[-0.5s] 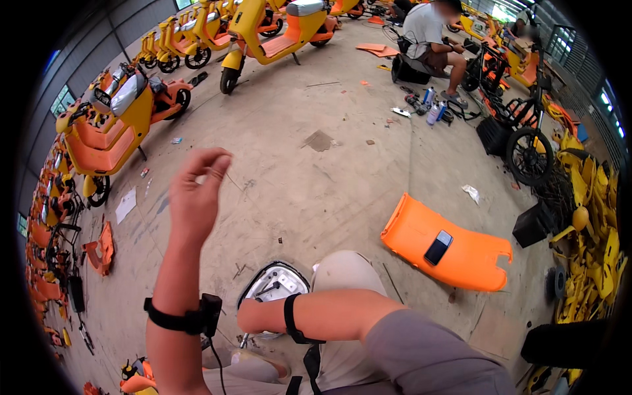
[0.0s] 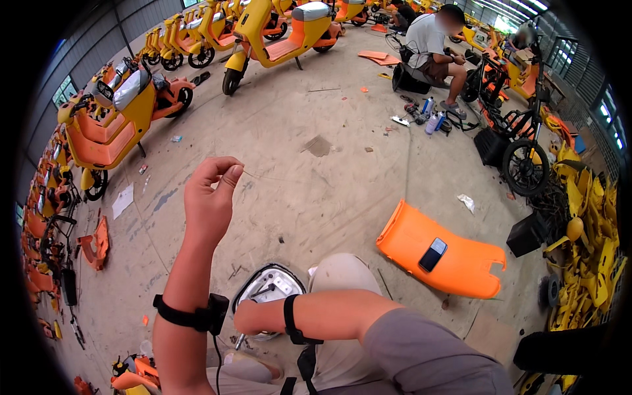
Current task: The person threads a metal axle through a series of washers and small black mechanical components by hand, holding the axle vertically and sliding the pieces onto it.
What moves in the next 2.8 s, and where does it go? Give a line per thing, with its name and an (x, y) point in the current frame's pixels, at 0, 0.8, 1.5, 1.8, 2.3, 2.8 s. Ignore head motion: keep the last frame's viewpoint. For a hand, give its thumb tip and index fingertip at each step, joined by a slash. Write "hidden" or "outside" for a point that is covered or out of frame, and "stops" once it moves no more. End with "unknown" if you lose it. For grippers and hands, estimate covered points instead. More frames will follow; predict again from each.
thin metal wire rod: (265, 182) (259, 196) (213, 197) (256, 129) (267, 128) (249, 154)
left hand: (235, 166)/(235, 166) (222, 188)/(220, 189) (203, 153)/(203, 153) (207, 88)/(212, 86) (239, 101)/(241, 100) (237, 106)/(236, 107)

